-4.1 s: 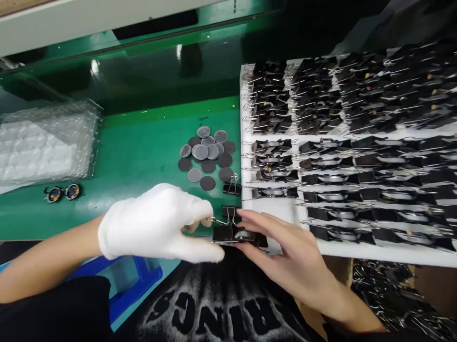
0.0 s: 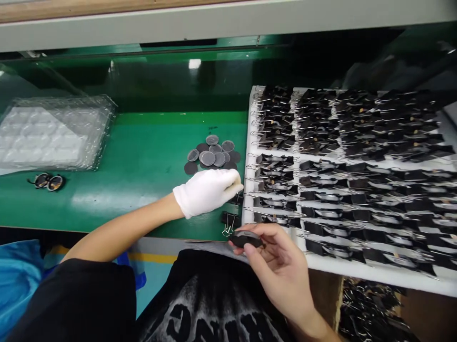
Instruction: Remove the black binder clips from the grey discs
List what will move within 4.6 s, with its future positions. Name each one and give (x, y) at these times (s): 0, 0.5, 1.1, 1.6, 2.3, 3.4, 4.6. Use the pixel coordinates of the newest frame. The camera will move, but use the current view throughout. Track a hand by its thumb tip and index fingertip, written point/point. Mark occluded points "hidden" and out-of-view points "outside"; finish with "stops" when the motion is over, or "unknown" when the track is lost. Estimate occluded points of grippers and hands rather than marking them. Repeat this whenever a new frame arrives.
round watch case: (248, 236) (234, 238) (220, 246) (232, 222) (209, 217) (272, 231) (223, 231)
dark grey pad discs: (247, 240) (234, 240) (220, 247) (231, 222) (209, 217) (272, 232) (223, 231)
black binder clip: (235, 198) (229, 193) (220, 223) (198, 204) (193, 201) (264, 249) hidden
black binder clip: (229, 219) (229, 219) hidden hidden hidden (232, 236) (220, 211)
left hand: (238, 185)/(231, 185) (230, 184)/(222, 192) (221, 227)/(228, 205) (169, 155)/(198, 187) (148, 156)/(184, 190) (243, 260)/(232, 221) (203, 193)/(217, 190)
right hand: (246, 243)/(250, 238) (233, 246)/(234, 238) (228, 241)/(217, 237) (228, 228)/(232, 223) (210, 223)/(208, 218) (280, 233)/(261, 231) (219, 233)/(212, 221)

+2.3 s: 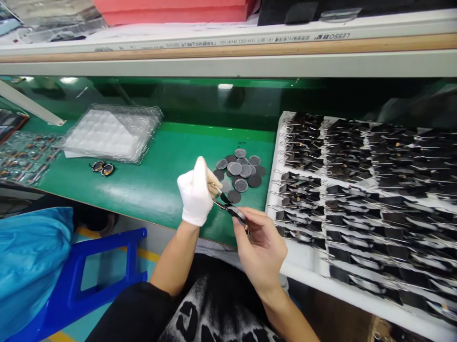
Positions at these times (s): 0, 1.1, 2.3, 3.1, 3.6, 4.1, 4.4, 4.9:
round watch case: (238, 216) (293, 244) (246, 237) (245, 239) (244, 227) (241, 224) (245, 222) (246, 220)
dark grey pad discs: (238, 216) (293, 245) (246, 237) (245, 239) (244, 227) (241, 224) (245, 222) (246, 220)
black binder clip: (224, 199) (286, 258) hidden hidden hidden hidden (252, 235) (262, 242)
black binder clip: hidden (251, 243) (248, 212) (230, 207) (232, 200) (234, 199) (236, 206) (238, 206)
left hand: (202, 155)/(220, 188) (262, 267)/(253, 229) (243, 190)/(247, 194) (220, 154)/(241, 193) (222, 150)/(235, 190) (224, 154)/(236, 191) (235, 164)/(242, 189) (236, 183)/(240, 197)
right hand: (237, 222)/(239, 216) (306, 242)/(287, 238) (244, 234)/(240, 220) (245, 241)/(242, 223) (242, 224)/(238, 210) (237, 218)/(232, 206) (241, 219)/(236, 215) (250, 224)/(246, 203)

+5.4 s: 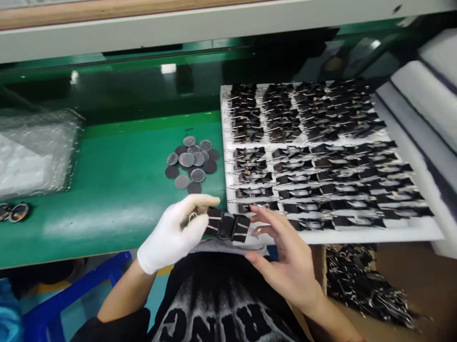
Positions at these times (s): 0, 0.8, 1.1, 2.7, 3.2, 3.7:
round watch case: (227, 226) (251, 217) (252, 217) (255, 227) hidden hidden
dark grey pad discs: (227, 226) (251, 217) (252, 217) (255, 227) hidden hidden
black binder clip: (241, 228) (264, 217) (265, 216) (269, 227) hidden hidden
black binder clip: (214, 221) (240, 220) (242, 218) (243, 228) hidden hidden
left hand: (204, 215)/(216, 203) (247, 225)/(247, 214) (250, 226)/(249, 210) (142, 232)/(119, 210) unknown
right hand: (246, 246)/(259, 208) (285, 227)/(289, 220) (287, 229)/(293, 222) unknown

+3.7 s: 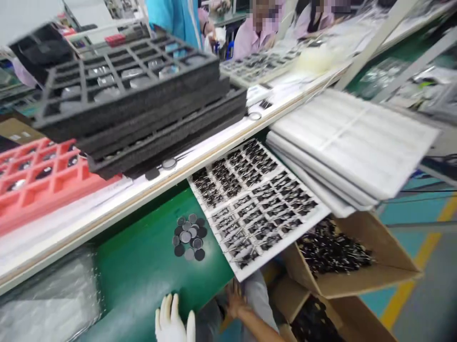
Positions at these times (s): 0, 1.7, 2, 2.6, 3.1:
white tray of clipped parts: (250, 199) hidden (258, 229) outside hidden

